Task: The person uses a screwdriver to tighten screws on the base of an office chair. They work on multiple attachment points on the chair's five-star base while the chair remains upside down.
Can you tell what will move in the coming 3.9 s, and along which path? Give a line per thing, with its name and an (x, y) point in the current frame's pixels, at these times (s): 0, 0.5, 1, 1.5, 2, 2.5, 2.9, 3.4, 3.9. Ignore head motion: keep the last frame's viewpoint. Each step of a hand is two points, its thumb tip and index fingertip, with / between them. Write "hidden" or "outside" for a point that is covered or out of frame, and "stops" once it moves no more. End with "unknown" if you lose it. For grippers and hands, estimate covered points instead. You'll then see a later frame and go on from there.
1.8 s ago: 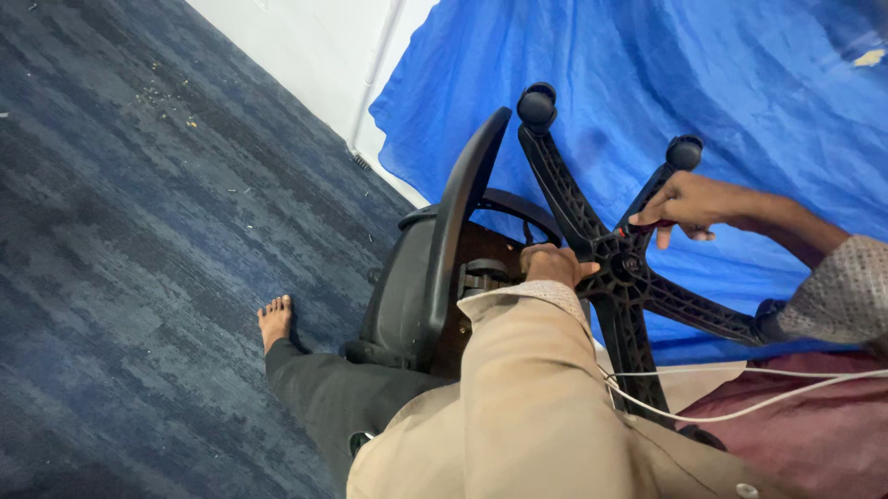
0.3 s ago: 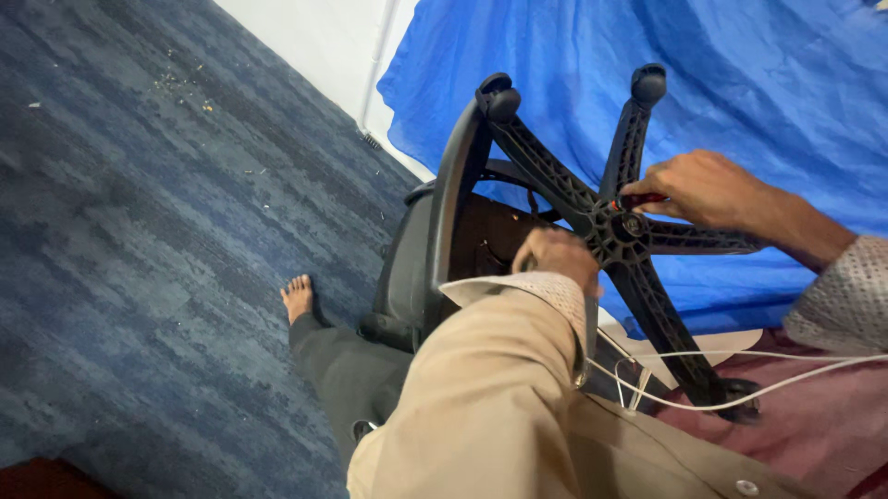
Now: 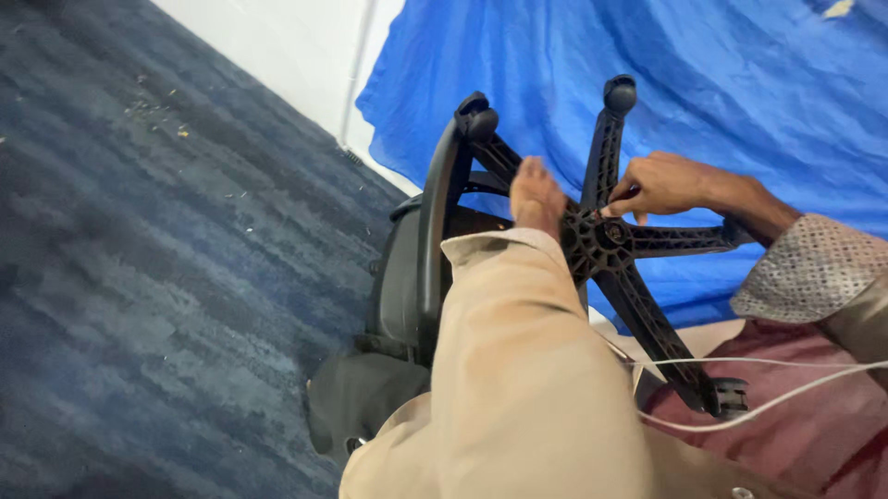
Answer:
red-handled screwdriver: (620, 200) (613, 235) (613, 235) (615, 233) (613, 223) (629, 235) (630, 227) (620, 214) (630, 239)
black office chair with five-star base: (547, 243) (548, 265) (539, 253) (541, 250) (535, 238) (540, 236) (540, 234) (528, 234) (535, 235)
left hand: (558, 195)/(555, 180) (554, 217)/(553, 205) (562, 255)/(555, 222) (568, 279)/(551, 249) (557, 262)/(535, 232) (580, 266)/(538, 258) (581, 266)/(538, 262) (582, 271)/(541, 265) (587, 282)/(547, 272)
right hand: (606, 215)/(610, 212) (611, 252)/(595, 234) (618, 251)/(601, 231) (603, 229)/(634, 251) (612, 237)/(597, 225) (609, 234)/(625, 248) (632, 244)/(611, 231) (616, 237)/(610, 218) (618, 240)/(637, 252)

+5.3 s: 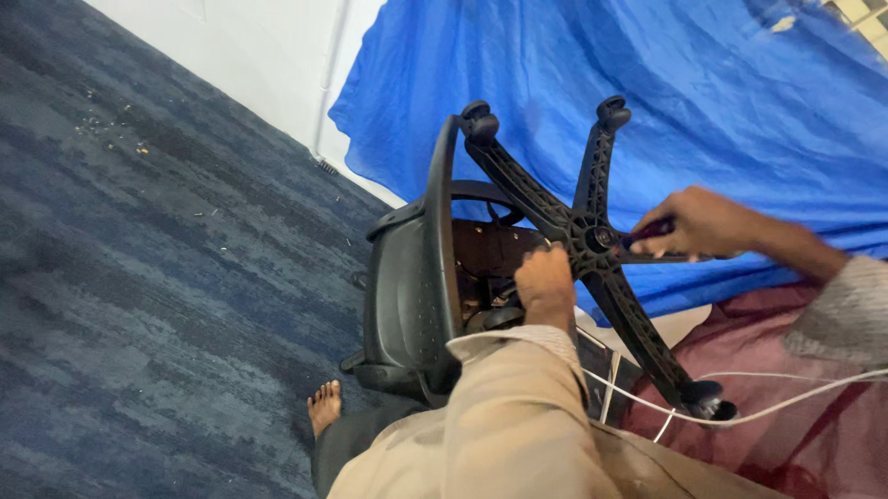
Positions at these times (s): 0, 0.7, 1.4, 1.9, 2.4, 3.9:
red-handled screwdriver: (640, 234) (634, 226) (615, 219) (621, 218) (621, 231) (623, 224)
left hand: (568, 268)/(558, 258) (564, 262)/(553, 267) (610, 239)/(598, 223) (611, 244)/(604, 221) (606, 254)/(599, 232) (605, 246)/(599, 221)
right hand: (634, 254)/(628, 241) (637, 236)/(636, 225) (623, 238)/(614, 216) (615, 227)/(619, 219) (618, 211)/(638, 240) (645, 237)/(624, 205)

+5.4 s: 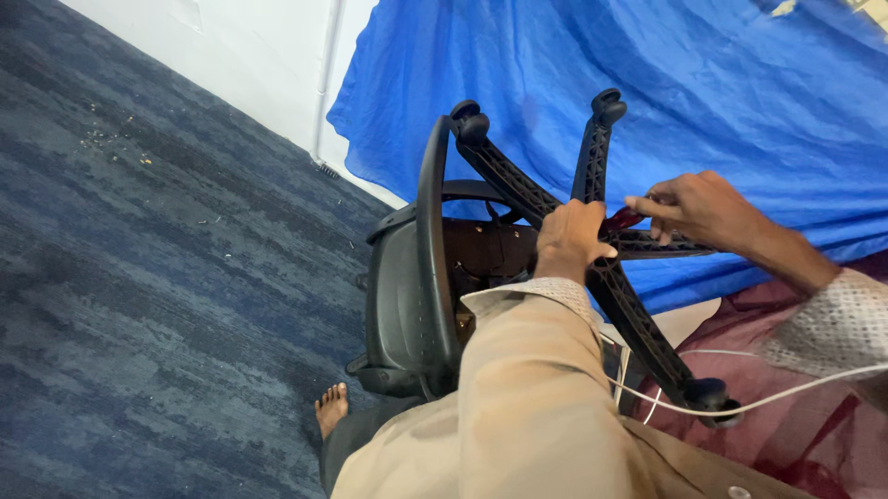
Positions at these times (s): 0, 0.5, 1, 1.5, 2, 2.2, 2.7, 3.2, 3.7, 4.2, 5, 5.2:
right hand: (633, 206)/(643, 219) (642, 211)/(636, 192) (638, 217)/(623, 189) (617, 192)/(619, 203) (615, 195)/(637, 208) (616, 217)/(612, 190) (621, 205)/(636, 216) (619, 203)/(634, 200) (633, 208)/(631, 187) (623, 217)/(617, 191) (619, 204)/(633, 197) (614, 204)/(638, 214)

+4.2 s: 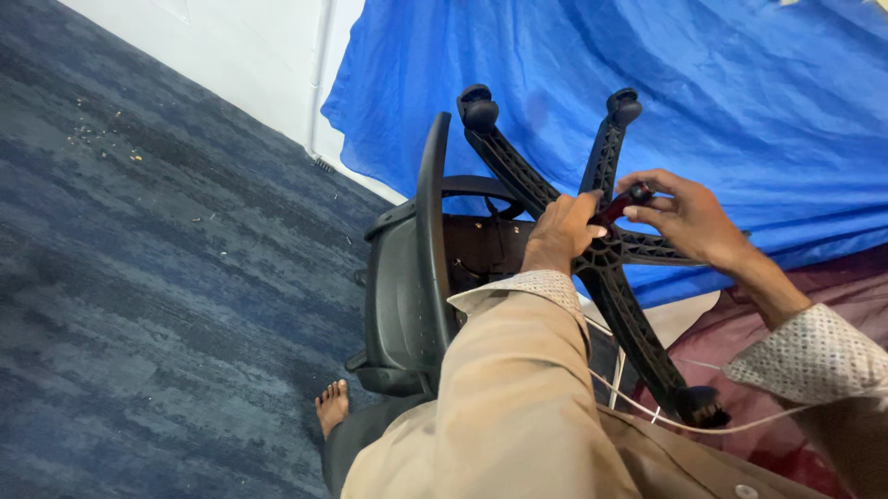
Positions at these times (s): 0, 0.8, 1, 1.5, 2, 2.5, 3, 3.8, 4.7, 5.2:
left hand: (606, 231)/(600, 197) (611, 229)/(592, 203) (607, 224)/(597, 203) (611, 233)/(598, 208) (614, 233)/(598, 204) (608, 228)/(597, 206) (615, 225)/(606, 204) (623, 241)/(608, 214) (623, 231)/(611, 213) (592, 239)/(583, 207)
right hand: (626, 210)/(620, 183) (622, 196)/(636, 188) (616, 196)/(641, 206) (620, 198)/(634, 195) (622, 205)/(630, 192) (626, 203)/(624, 181) (622, 205)/(630, 179) (648, 213)/(658, 190) (631, 193)/(659, 199) (627, 200)/(650, 194)

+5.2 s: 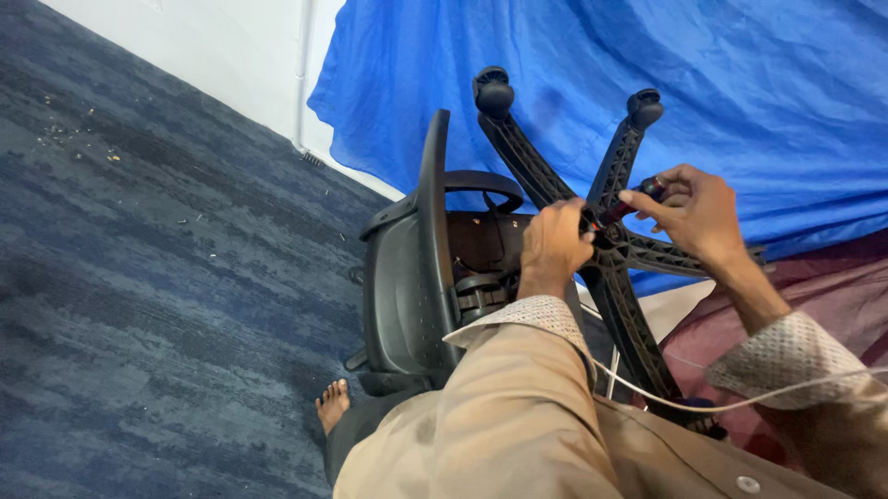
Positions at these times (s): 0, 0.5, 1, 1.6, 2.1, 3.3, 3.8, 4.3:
red-handled screwdriver: (623, 207) (681, 207) (660, 208) (657, 215) (639, 216) (618, 197) stops
left hand: (594, 235)/(584, 202) (580, 256)/(584, 238) (591, 257)/(581, 238) (582, 232)/(582, 228) (579, 241)/(579, 225) (632, 225)/(602, 200) (630, 227)/(604, 201) (625, 223)/(612, 204)
right hand: (630, 196)/(652, 189) (707, 180)/(718, 180) (687, 184)/(698, 181) (685, 193)/(692, 182) (669, 208)/(657, 190) (616, 180)/(642, 183) (626, 185)/(648, 170) (639, 190)/(638, 166)

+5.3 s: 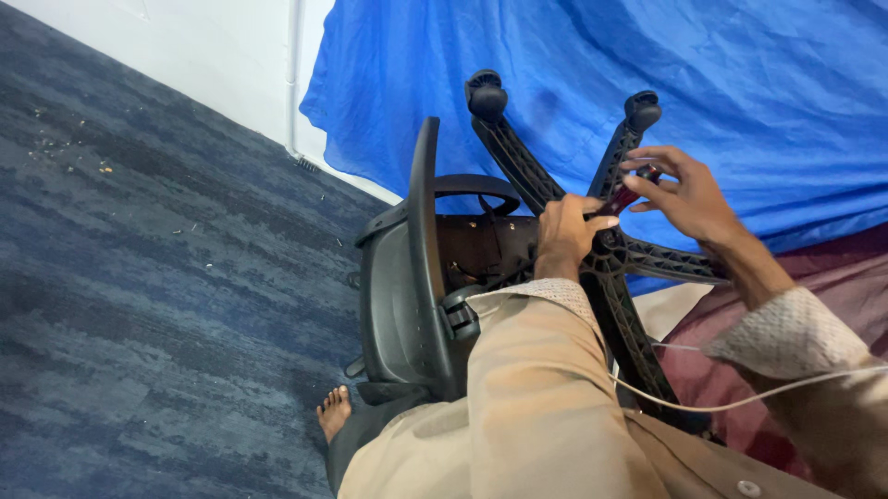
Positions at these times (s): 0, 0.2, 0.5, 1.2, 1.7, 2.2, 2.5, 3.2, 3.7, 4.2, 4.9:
red-handled screwdriver: (623, 195) (624, 197) (622, 203) (626, 206) (631, 214) (622, 208) (622, 193) (614, 195) stops
left hand: (616, 220)/(601, 204) (622, 222)/(601, 200) (616, 225)/(599, 205) (624, 225)/(610, 210) (619, 239)/(602, 223) (618, 229)/(594, 212) (615, 209)/(597, 202) (617, 219)/(592, 200) (616, 211)/(597, 205) (615, 216)/(597, 208) (614, 222)/(591, 203)
right hand: (631, 181)/(630, 160) (640, 187)/(641, 167) (624, 186)/(638, 185) (635, 202)/(630, 179) (626, 194)/(646, 202) (621, 190)/(648, 198) (646, 191)/(641, 164) (636, 187)/(643, 168) (642, 191)/(639, 163) (635, 191)/(635, 163) (632, 196)/(633, 163)

